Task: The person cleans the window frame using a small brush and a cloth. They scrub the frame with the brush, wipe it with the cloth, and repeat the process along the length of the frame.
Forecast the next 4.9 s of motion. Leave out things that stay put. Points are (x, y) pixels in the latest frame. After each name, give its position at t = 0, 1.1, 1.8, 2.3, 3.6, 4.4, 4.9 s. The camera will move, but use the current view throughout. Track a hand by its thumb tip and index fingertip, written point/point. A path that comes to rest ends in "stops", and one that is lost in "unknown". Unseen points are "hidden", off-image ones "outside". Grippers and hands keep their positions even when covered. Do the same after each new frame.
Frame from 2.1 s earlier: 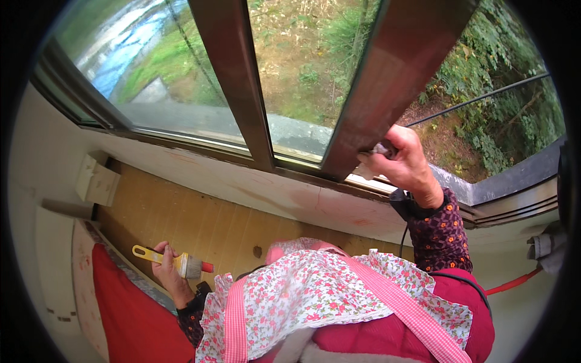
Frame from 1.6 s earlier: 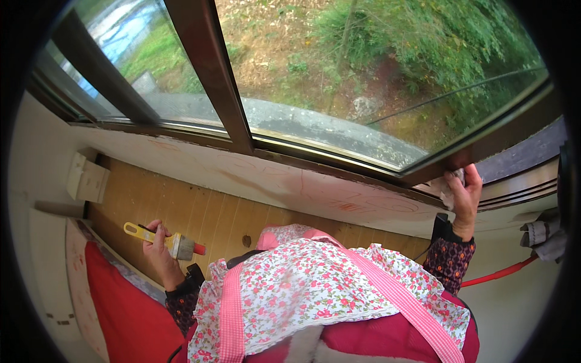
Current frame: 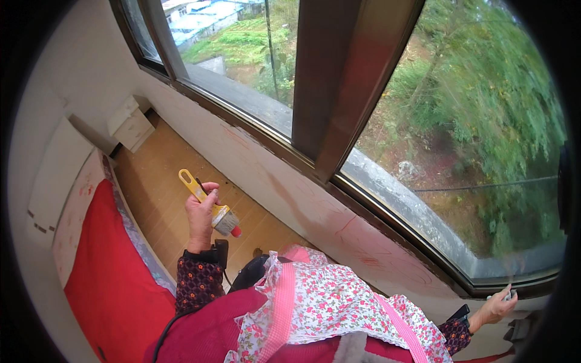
yellow-handled brush: (209, 203) (217, 202) (212, 204) (210, 201) (221, 201) (203, 193) (218, 187)
white cleaning cloth: (507, 295) (385, 208) (443, 243) (462, 255) hidden (384, 311) (376, 304)
brown-framed sliding window sash: (454, 145) (454, 145) (467, 118) (451, 100) (391, 170) stops
left hand: (216, 191)/(216, 187) (225, 192)/(226, 186) (220, 195)/(221, 190) (217, 192)/(218, 187) (232, 192)/(236, 183) (212, 180)/(215, 168) (228, 179)/(227, 164)
right hand: (511, 285)/(515, 292) (376, 200)/(397, 185) (357, 168)/(358, 162) (473, 237)/(471, 236) (390, 288)/(401, 274) (394, 301)/(401, 298) (387, 293)/(394, 292)

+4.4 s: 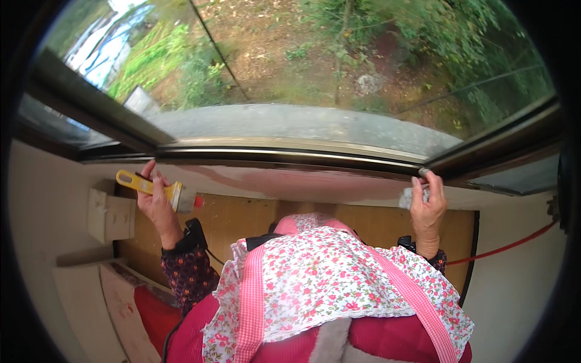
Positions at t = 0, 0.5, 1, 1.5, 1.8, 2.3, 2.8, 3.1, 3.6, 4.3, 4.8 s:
yellow-handled brush: (156, 189) (167, 175) (161, 174) (157, 175) (154, 174) hidden hidden hidden hidden (168, 238) (214, 187)
white cleaning cloth: (410, 197) (398, 195) (369, 197) (428, 215) (435, 217) (521, 205) hidden hidden (560, 162) (456, 198) (401, 210)
brown-framed sliding window sash: (290, 73) (290, 73) (290, 73) (290, 73) (290, 73) (290, 73) (290, 73) hidden hidden (144, 124) (158, 152)
left hand: (157, 172)/(153, 160) (169, 161)/(162, 150) (168, 161)/(161, 151) (170, 157)/(150, 154) (166, 159)/(145, 152) (188, 157)/(145, 156) (189, 157)/(147, 156) (191, 157)/(149, 156) (154, 160)/(134, 164) (180, 225)/(178, 217) (228, 182)/(225, 163)
right hand: (414, 180)/(420, 171) (402, 177)/(408, 170) (378, 182)/(381, 178) (437, 201)/(448, 196) (443, 204)/(452, 199) (531, 196)/(538, 196) unknown

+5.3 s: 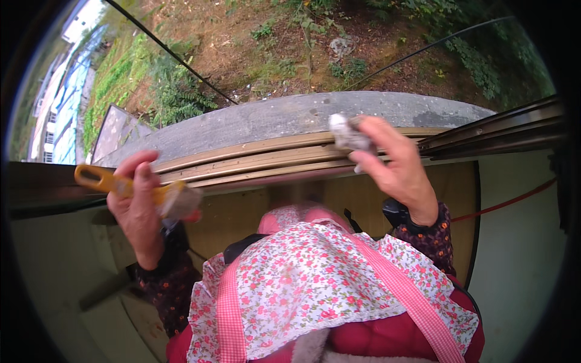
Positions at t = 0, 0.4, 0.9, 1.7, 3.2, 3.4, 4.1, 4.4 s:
yellow-handled brush: (141, 191) (311, 112) (380, 124) (448, 136) (457, 195) (448, 186) (397, 149) (340, 139)
white cleaning cloth: (350, 136) (365, 154) (342, 147) (341, 167) (291, 162) (345, 158) (310, 170) (310, 170)
purple-handled screwdriver: hidden hidden hidden (355, 143) (270, 158) (322, 161) (235, 152) (223, 145)
left hand: (143, 164)/(148, 153) (349, 118)/(345, 138) (388, 143)/(395, 127) (349, 172)/(369, 144) (251, 167)/(273, 150) (297, 168)/(323, 149) (222, 165)/(242, 145) (204, 167)/(213, 138)
right hand: (364, 154)/(360, 125) (333, 176)/(373, 97) (363, 164)/(384, 116) (435, 137)/(422, 92) (442, 201)/(440, 187) (436, 193)/(434, 177) (393, 173)/(389, 152) (370, 165)/(364, 142)

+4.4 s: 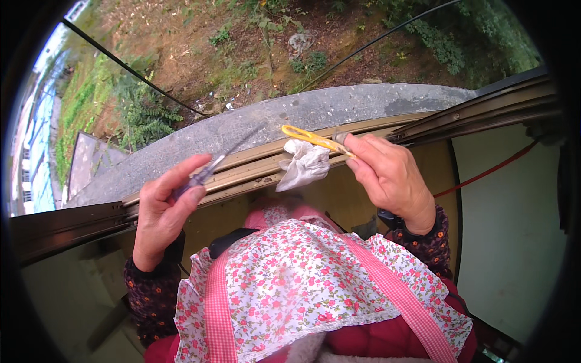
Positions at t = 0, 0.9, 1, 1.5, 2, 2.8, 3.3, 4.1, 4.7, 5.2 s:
yellow-handled brush: (325, 143) (271, 150) (274, 159) (235, 170) (142, 202) (304, 120) (327, 165) (187, 201) (131, 183) (175, 193)
white cleaning cloth: (303, 164) (303, 164) (280, 181) (271, 183) (179, 201) (239, 174) (294, 169) (214, 184) (168, 159) (195, 180)
purple-handled screwdriver: (213, 165) (143, 201) (139, 201) (137, 207) (165, 218) (183, 157) (299, 153) (140, 215) (139, 195) (147, 241)
left hand: (198, 189)/(202, 159) (143, 230)/(136, 202) (139, 230)/(135, 202) (141, 238)/(134, 211) (172, 235)/(139, 209) (185, 195)/(185, 184) (274, 176)/(274, 166) (157, 232)/(141, 211) (142, 216)/(128, 202) (152, 238)/(147, 232)
right hand: (355, 164)/(347, 144) (303, 150)/(286, 139) (304, 160)/(288, 152) (268, 164)/(248, 164) (163, 195)/(150, 192) (330, 142)/(312, 117) (366, 168)/(346, 158) (219, 192)/(198, 191) (154, 198)/(136, 191) (204, 191)/(182, 184)

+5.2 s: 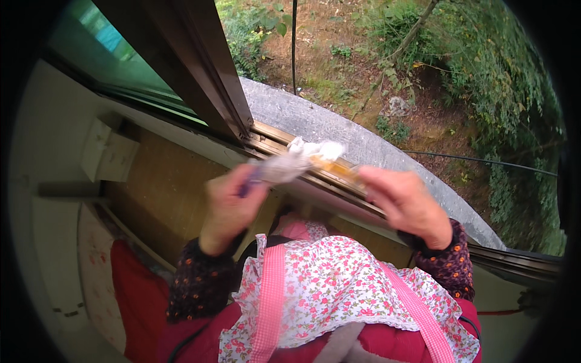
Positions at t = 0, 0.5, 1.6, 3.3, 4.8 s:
yellow-handled brush: (340, 171) (314, 114) (349, 111) (286, 126) (313, 104)
white cleaning cloth: (300, 159) (170, 202) (173, 197) (174, 191) (172, 192)
purple-handled screwdriver: (254, 179) (146, 201) (148, 194) (147, 184) (148, 184)
left hand: (262, 180)/(264, 171) (162, 209)/(162, 204) (161, 204)/(159, 200) (160, 195)/(159, 192) (159, 196)/(158, 193)
right hand: (370, 192)/(360, 173) (306, 132)/(305, 125) (327, 111)/(321, 90) (270, 139)/(267, 133) (295, 101)/(293, 94)

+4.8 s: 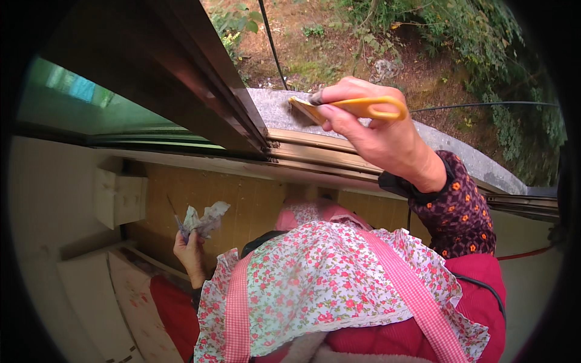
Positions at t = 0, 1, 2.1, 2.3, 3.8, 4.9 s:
yellow-handled brush: (343, 109) (310, 144) (327, 114) (297, 131) (311, 173) (338, 139)
right hand: (325, 109)/(320, 102) (312, 146)/(298, 136) (317, 121)/(308, 116) (289, 142)/(281, 135) (318, 163)/(304, 154) (324, 150)/(316, 138)

